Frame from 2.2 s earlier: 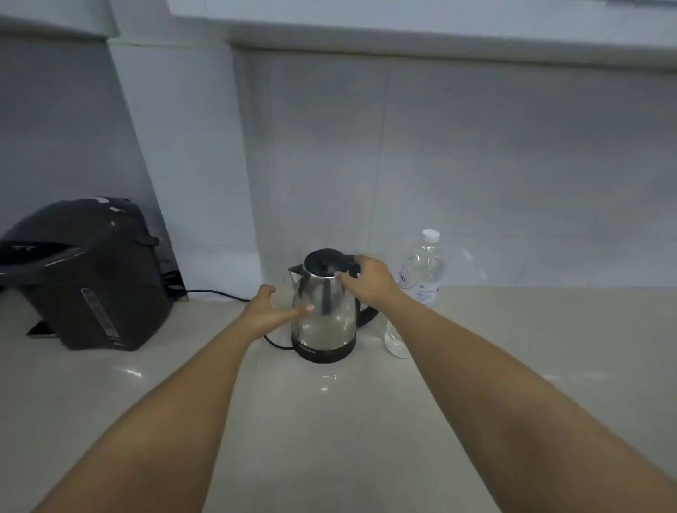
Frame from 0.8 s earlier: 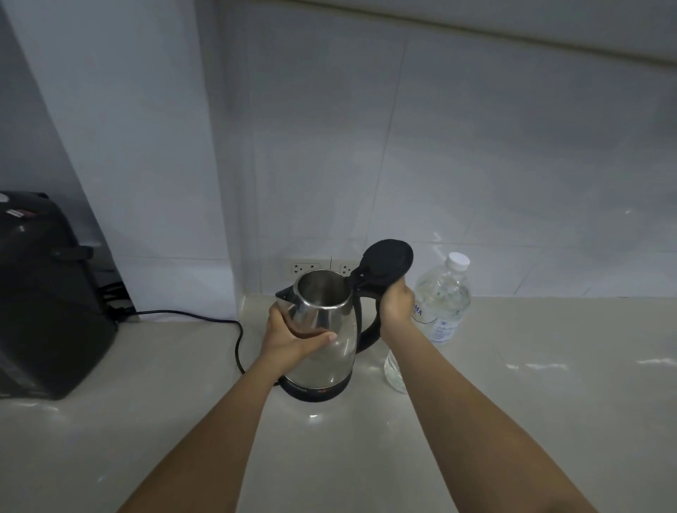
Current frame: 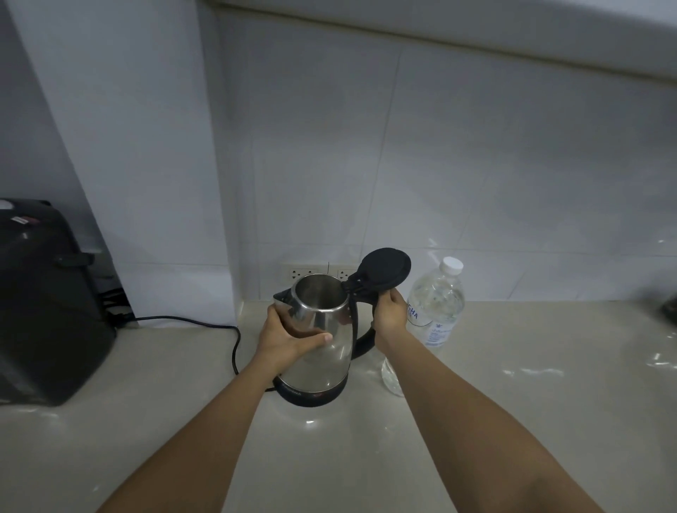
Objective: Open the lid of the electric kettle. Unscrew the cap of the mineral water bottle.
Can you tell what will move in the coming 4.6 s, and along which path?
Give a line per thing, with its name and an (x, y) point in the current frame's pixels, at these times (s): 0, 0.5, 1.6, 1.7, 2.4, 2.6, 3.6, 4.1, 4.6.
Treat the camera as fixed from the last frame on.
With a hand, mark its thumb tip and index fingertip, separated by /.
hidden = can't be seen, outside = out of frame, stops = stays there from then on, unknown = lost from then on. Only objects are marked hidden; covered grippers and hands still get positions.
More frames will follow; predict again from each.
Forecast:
stainless steel electric kettle: (317, 345) (300, 348) (273, 448) (273, 448) (296, 467) stops
clear plastic water bottle: (428, 320) (428, 320) (428, 320) (428, 320) (428, 320) (426, 332) (454, 405) (466, 419) (454, 413)
white bottle cap: (452, 265) (452, 265) (452, 265) (452, 265) (452, 265) (452, 265) (504, 338) (521, 323) (377, 469)
left hand: (329, 337)/(295, 310) (315, 349)/(269, 315) (290, 480)/(240, 451) (274, 461)/(231, 420) (465, 283)/(443, 259) (467, 267)/(448, 245) (512, 342)/(513, 330) (542, 315)/(491, 306) (391, 475)/(369, 457)
right hand: (382, 288)/(369, 291) (384, 283)/(368, 288) (356, 370)/(343, 383) (357, 370)/(343, 380) (438, 348)/(456, 343) (417, 365)/(441, 329) (437, 445)/(447, 405) (447, 468)/(459, 423) (450, 476)/(462, 421)

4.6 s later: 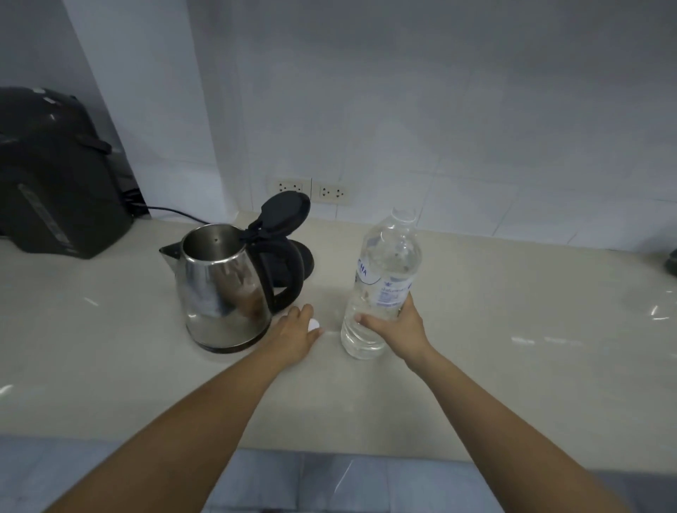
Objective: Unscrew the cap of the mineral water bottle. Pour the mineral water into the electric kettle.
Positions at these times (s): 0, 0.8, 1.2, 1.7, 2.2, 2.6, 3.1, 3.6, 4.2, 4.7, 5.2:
clear plastic water bottle: (382, 289) (383, 287) (370, 296) (289, 309) (293, 329) (305, 329) (307, 320) (310, 321) (307, 324) stops
left hand: (321, 327)/(309, 317) (237, 308)/(213, 312) (212, 312)/(163, 263) (213, 315)/(195, 268) (215, 313)/(196, 266) stops
right hand: (355, 318)/(381, 288) (349, 308)/(381, 286) (332, 321)/(362, 302) (262, 346)/(286, 317) (259, 349)/(290, 335) (268, 344)/(307, 328) (273, 334)/(311, 315) (275, 335)/(315, 314) (275, 340)/(313, 316) stops

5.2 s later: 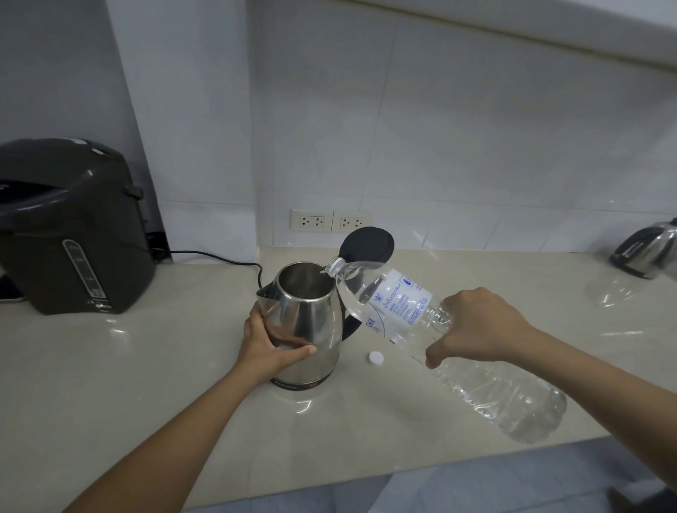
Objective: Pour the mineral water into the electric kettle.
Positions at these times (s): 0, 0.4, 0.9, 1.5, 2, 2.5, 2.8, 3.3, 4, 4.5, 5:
stainless steel electric kettle: (305, 328) (304, 328) (304, 328) (304, 327) (304, 328) (304, 328) (304, 328) (304, 328) (306, 328) (323, 316) (323, 316)
clear plastic water bottle: (441, 346) (440, 345) (439, 346) (439, 346) (438, 348) (437, 349) (435, 350) (434, 351) (421, 344) (433, 318) (456, 310)
white bottle cap: (376, 358) (376, 358) (376, 358) (376, 358) (376, 358) (376, 358) (376, 358) (376, 358) (376, 358) (376, 358) (409, 320)
left hand: (314, 349)/(269, 302) (315, 350)/(271, 305) (313, 350)/(269, 303) (314, 350)/(268, 304) (313, 351)/(268, 301) (314, 352)/(271, 303) (314, 352)/(269, 302) (314, 351)/(271, 308) (317, 352)/(277, 311) (378, 354)/(365, 353) (377, 366)/(388, 348)
right hand: (423, 361)/(457, 335) (422, 360)/(454, 333) (422, 361)/(454, 334) (422, 363)/(455, 335) (422, 364)/(453, 335) (420, 365)/(452, 335) (419, 367)/(451, 337) (417, 370)/(450, 341) (403, 365)/(428, 342) (413, 346)/(428, 325) (432, 330)/(450, 318)

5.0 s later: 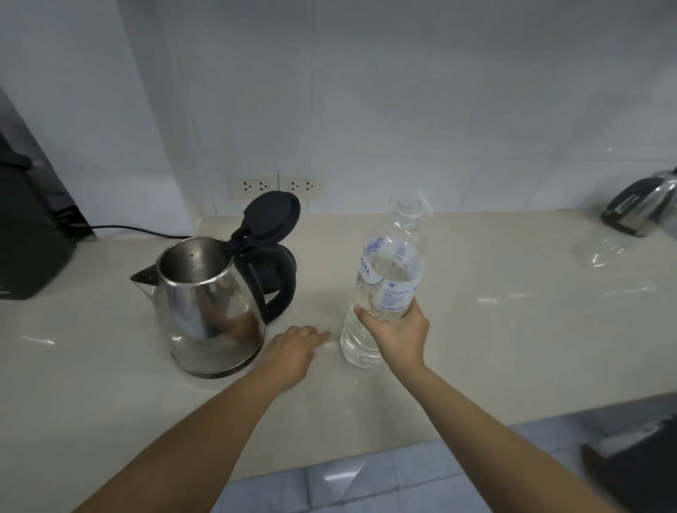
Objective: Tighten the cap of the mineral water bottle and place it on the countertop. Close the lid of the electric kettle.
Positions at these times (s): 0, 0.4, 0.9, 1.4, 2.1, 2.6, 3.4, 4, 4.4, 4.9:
clear plastic water bottle: (385, 288) (384, 273) (380, 273) (380, 271) (379, 270) (386, 260) stops
white bottle cap: (335, 299) (363, 257) (410, 189) (412, 188) (405, 191) stops
left hand: (310, 348)/(326, 327) (344, 231)/(345, 225) (428, 189)/(413, 174) (429, 193)/(397, 186) (401, 188)/(411, 191) (181, 179)/(192, 179) (128, 265)/(176, 270) (128, 281)/(169, 290) (132, 282)/(172, 291) (133, 282)/(172, 291)
right hand: (357, 311)/(381, 296) (356, 298)/(384, 282) (353, 300)/(385, 277) (354, 300)/(383, 277) (355, 306)/(381, 273) (388, 233)/(393, 215) (262, 198)/(241, 218) (175, 224)/(195, 233) (182, 231)/(200, 230) (172, 241)/(199, 232)

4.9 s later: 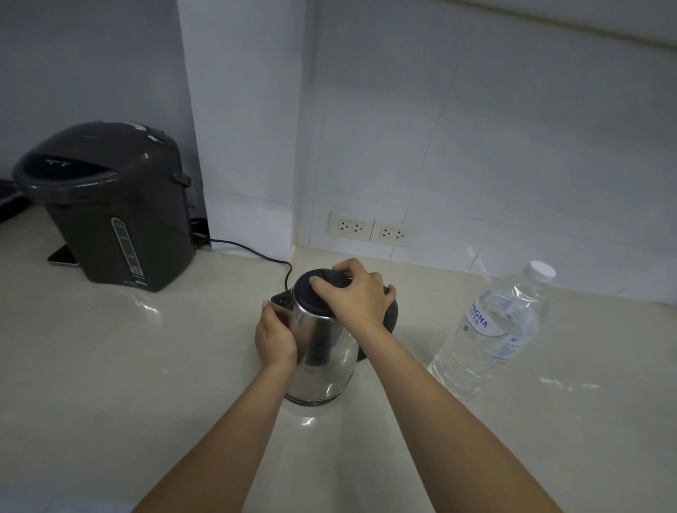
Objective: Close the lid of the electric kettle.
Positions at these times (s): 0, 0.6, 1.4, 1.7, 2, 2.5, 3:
stainless steel electric kettle: (320, 344) (320, 341) (356, 276) (362, 264) (359, 271) stops
left hand: (265, 301)/(294, 315) (268, 315)/(289, 320) (317, 246)/(334, 258) (324, 222)/(337, 240) (322, 230)/(332, 250) (322, 241)/(335, 255) (321, 247)/(332, 254)
right hand: (314, 274)/(331, 269) (392, 273)/(370, 284) (433, 249)/(415, 251) (433, 242)/(416, 243) (426, 253)/(411, 252) (416, 237)/(411, 236) (411, 231)/(407, 245)

